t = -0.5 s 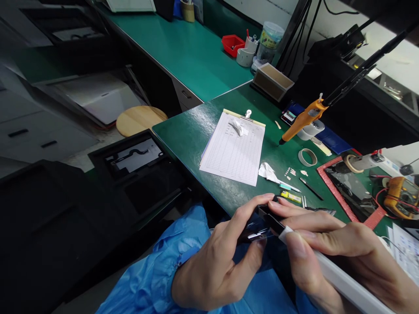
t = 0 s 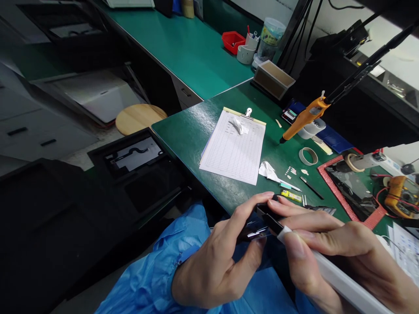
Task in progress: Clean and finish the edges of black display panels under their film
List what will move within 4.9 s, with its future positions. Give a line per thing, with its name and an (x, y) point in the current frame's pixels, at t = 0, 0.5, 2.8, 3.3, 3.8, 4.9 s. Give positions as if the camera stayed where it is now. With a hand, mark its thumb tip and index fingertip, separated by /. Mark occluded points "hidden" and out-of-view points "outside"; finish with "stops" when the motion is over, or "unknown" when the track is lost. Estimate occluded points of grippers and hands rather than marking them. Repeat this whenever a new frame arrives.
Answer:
black display panel with film: (260, 228) (258, 226) hidden hidden (224, 234) (244, 221)
white utility knife: (328, 266) (322, 264) (314, 216) (319, 220) stops
right hand: (281, 233)/(297, 252) (280, 235)/(292, 250) (303, 208)/(311, 205) (264, 188)/(268, 180) (301, 178)/(308, 175) (233, 214)/(230, 223)

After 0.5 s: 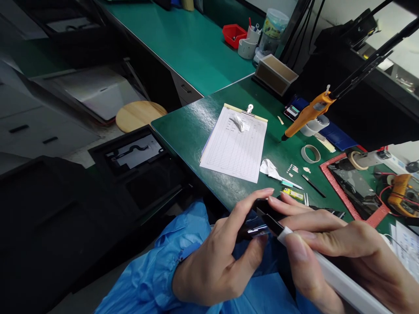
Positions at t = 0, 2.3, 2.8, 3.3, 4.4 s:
black display panel with film: (260, 225) hidden hidden (225, 233) (245, 220)
white utility knife: (328, 267) (316, 215) (321, 218) stops
right hand: (283, 235)/(296, 251) (304, 206)/(312, 203) (265, 186)/(269, 177) (303, 176)/(310, 173) (234, 212)/(231, 221)

